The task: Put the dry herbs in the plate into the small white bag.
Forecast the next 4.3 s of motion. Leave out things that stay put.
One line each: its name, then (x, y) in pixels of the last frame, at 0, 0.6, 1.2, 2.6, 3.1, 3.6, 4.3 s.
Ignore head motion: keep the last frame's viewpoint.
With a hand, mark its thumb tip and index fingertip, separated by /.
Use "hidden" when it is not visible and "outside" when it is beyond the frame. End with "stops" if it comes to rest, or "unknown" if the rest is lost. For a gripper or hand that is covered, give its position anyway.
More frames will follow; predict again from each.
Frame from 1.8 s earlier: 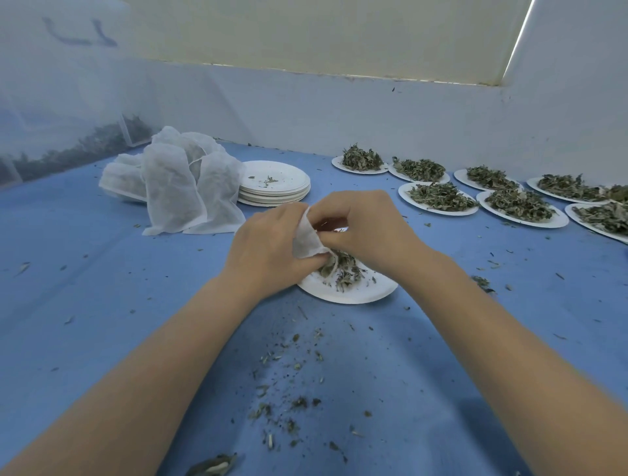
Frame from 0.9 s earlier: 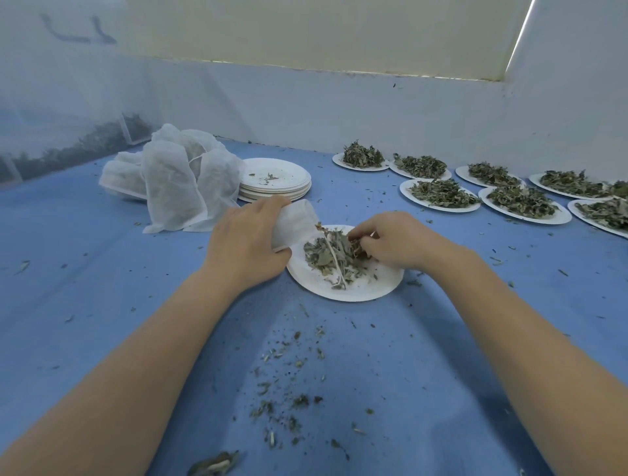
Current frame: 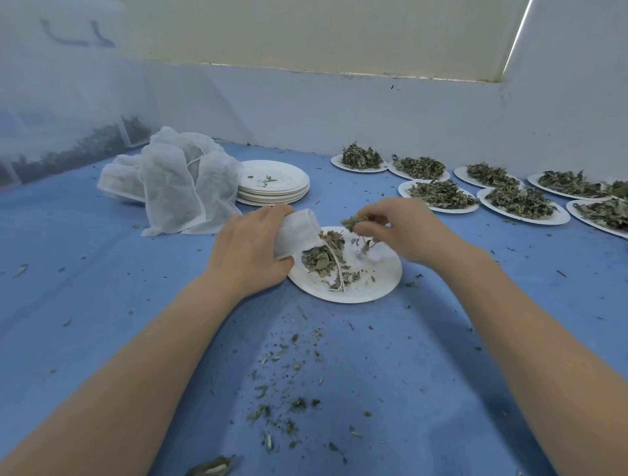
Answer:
small white drawstring bag: (295, 234) (305, 234) (282, 219) (302, 236) (303, 235) (306, 234) (270, 212)
pile of dry herbs: (331, 257) (330, 267) (330, 262) (329, 223) (335, 271) stops
left hand: (286, 253)/(290, 213) (311, 249)/(304, 207) (289, 233)/(278, 195) (311, 248)/(301, 215) (320, 251)/(311, 213) (329, 246)/(314, 218) (271, 230)/(265, 195)
right hand: (353, 225)/(352, 230) (317, 239)/(295, 224) (319, 240)/(320, 228) (320, 231)/(301, 222) (313, 229)/(299, 219) (310, 239)/(293, 230) (302, 242)/(311, 242)

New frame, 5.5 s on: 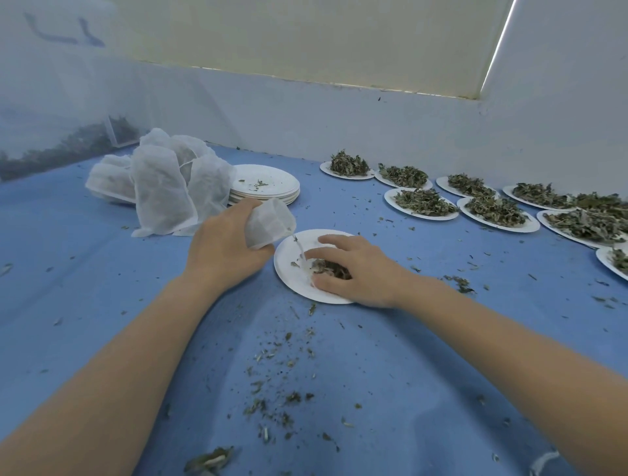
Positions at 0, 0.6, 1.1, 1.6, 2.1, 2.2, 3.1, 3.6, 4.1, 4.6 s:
small white drawstring bag: (268, 224) (270, 226) (273, 228) (279, 233) (288, 235) (291, 236) (292, 232) (281, 222) (286, 222) (264, 216)
pile of dry herbs: (332, 268) (323, 265) (343, 274) (344, 270) (323, 211) (315, 206) (295, 204) hidden hidden hidden
left hand: (267, 241)/(264, 209) (272, 243)/(266, 209) (274, 245)/(269, 210) (277, 252)/(277, 218) (286, 252)/(285, 217) (291, 250)/(287, 221) (304, 245)/(291, 216) (301, 235)/(288, 211) (308, 228)/(293, 209) (283, 225)/(259, 202)
right hand: (312, 276)/(299, 255) (304, 262)/(284, 255) (330, 252)/(327, 231) (324, 275)/(318, 270) (305, 223)/(301, 226) (297, 217)/(294, 221) (296, 220)/(287, 215) (304, 215)/(278, 213) (285, 220)/(272, 225) (306, 301)/(342, 232)

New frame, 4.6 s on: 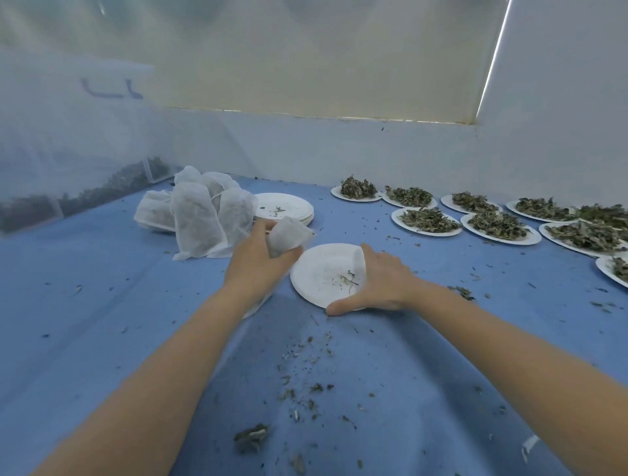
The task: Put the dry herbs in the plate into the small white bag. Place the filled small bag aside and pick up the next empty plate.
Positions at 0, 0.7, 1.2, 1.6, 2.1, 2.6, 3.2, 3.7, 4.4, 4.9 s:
small white drawstring bag: (285, 238) (235, 205) (224, 194) (225, 214) stops
white paper plate: (333, 276) (279, 205) (270, 201) (278, 204) stops
white paper plate: (427, 223) (427, 223) (427, 223) (427, 223) (427, 223) (428, 221) (420, 231) (380, 274) stops
pile of dry herbs: (429, 220) (429, 220) (429, 220) (429, 220) (429, 220) (431, 219) (423, 227) (385, 272) stops
left hand: (301, 245)/(281, 227) (247, 215)/(205, 193) (243, 206)/(197, 190) (287, 216)/(265, 195) (423, 222)/(392, 220) (399, 218)/(391, 216) (399, 244)/(372, 226) (356, 291)/(337, 274) outside/(586, 363) outside
right hand: (324, 310)/(353, 250) (254, 216)/(302, 200) (246, 207)/(287, 190) (295, 209)/(323, 191) (434, 226)/(461, 225) (417, 230)/(464, 222) (416, 241)/(470, 224) (375, 296)/(427, 266) outside outside

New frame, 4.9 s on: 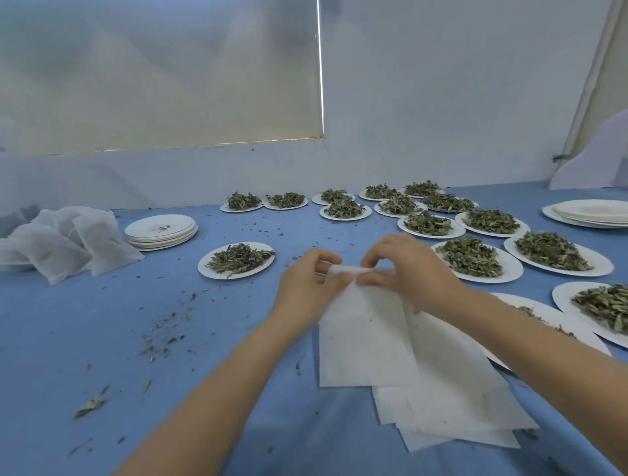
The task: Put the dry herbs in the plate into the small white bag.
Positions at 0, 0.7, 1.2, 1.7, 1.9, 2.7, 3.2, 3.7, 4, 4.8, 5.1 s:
small white drawstring bag: (364, 329) (348, 290) (277, 265) (246, 259) (244, 253) (234, 242) (185, 255) (205, 257) (211, 255) (218, 254) (218, 254)
pile of dry herbs: (238, 258) (238, 258) (238, 258) (238, 258) (238, 258) (238, 258) (238, 258) (237, 257) (230, 248) (229, 252) (229, 253)
left hand: (348, 273)/(344, 261) (316, 248)/(329, 256) (265, 206)/(270, 214) (239, 203)/(250, 208) (234, 198)/(244, 203) (224, 253)/(231, 213) (184, 260)/(179, 230) (199, 260)/(204, 231) (209, 260)/(207, 231) (220, 257)/(210, 233) (223, 257)/(210, 235)
right hand: (355, 278)/(358, 267) (330, 237)/(326, 235) (271, 218)/(285, 219) (234, 220)/(260, 224) (234, 213)/(266, 219) (229, 203)/(213, 219) (239, 223)/(238, 225) (232, 250)/(231, 246) (221, 229)/(217, 226) (219, 245)/(201, 241) (216, 241)/(205, 239)

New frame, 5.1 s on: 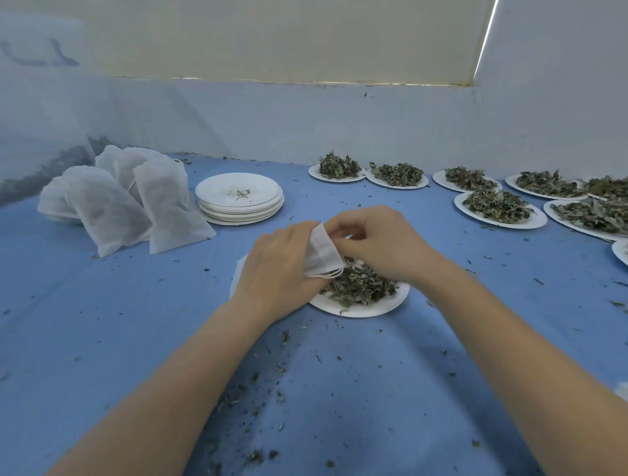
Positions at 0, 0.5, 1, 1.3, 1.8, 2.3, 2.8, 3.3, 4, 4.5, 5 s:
small white drawstring bag: (318, 254) (318, 255) (317, 255) (318, 255) (321, 260) (312, 252) (317, 255) (320, 247) (299, 246) (309, 251) (314, 249)
pile of dry herbs: (359, 283) (354, 276) (352, 263) (349, 259) (348, 280) (342, 276) (344, 283) (345, 285) (334, 274) (343, 256) (341, 272)
left hand: (329, 267)/(313, 226) (329, 267)/(315, 224) (327, 267)/(314, 225) (326, 268)/(315, 223) (318, 277)/(314, 232) (326, 257)/(311, 215) (331, 257)/(318, 235) (330, 263)/(318, 216) (311, 262)/(298, 218) (311, 271)/(307, 220) (327, 258)/(316, 219)
right hand: (328, 245)/(315, 241) (369, 291)/(351, 256) (363, 252)/(366, 250) (345, 240)/(347, 240) (324, 253)/(325, 244) (334, 282)/(305, 240) (324, 253)/(312, 252) (314, 248)/(308, 243) (330, 282)/(322, 268) (340, 246)/(330, 232) (317, 250)/(303, 241)

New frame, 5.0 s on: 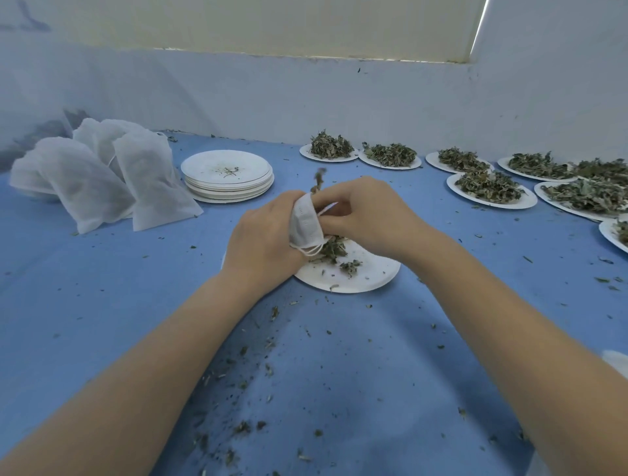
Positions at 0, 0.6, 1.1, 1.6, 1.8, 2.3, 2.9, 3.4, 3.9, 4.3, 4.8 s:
small white drawstring bag: (304, 225) (305, 223) (294, 218) (293, 221) (296, 224) (306, 227) (316, 240) (316, 231) (286, 215) (281, 212) (290, 222)
pile of dry herbs: (332, 248) (333, 244) (334, 250) (343, 229) (338, 207) (325, 210) (344, 269) (344, 269) (344, 269) (326, 248) (342, 256)
left hand: (317, 234)/(307, 195) (315, 236)/(305, 196) (312, 235)/(298, 194) (303, 239)/(293, 194) (299, 242)/(295, 196) (319, 240)/(306, 199) (329, 251)/(322, 218) (322, 245)/(321, 204) (281, 236)/(277, 191) (279, 229)/(270, 194) (282, 238)/(281, 202)
right hand: (308, 224)/(292, 215) (342, 204)/(323, 188) (317, 261)/(317, 214) (338, 230)/(334, 226) (335, 207)/(332, 208) (319, 220)/(308, 216) (320, 244)/(311, 255) (321, 232)/(311, 243) (321, 206)/(309, 203) (310, 253)/(311, 254) (329, 266)/(318, 250)

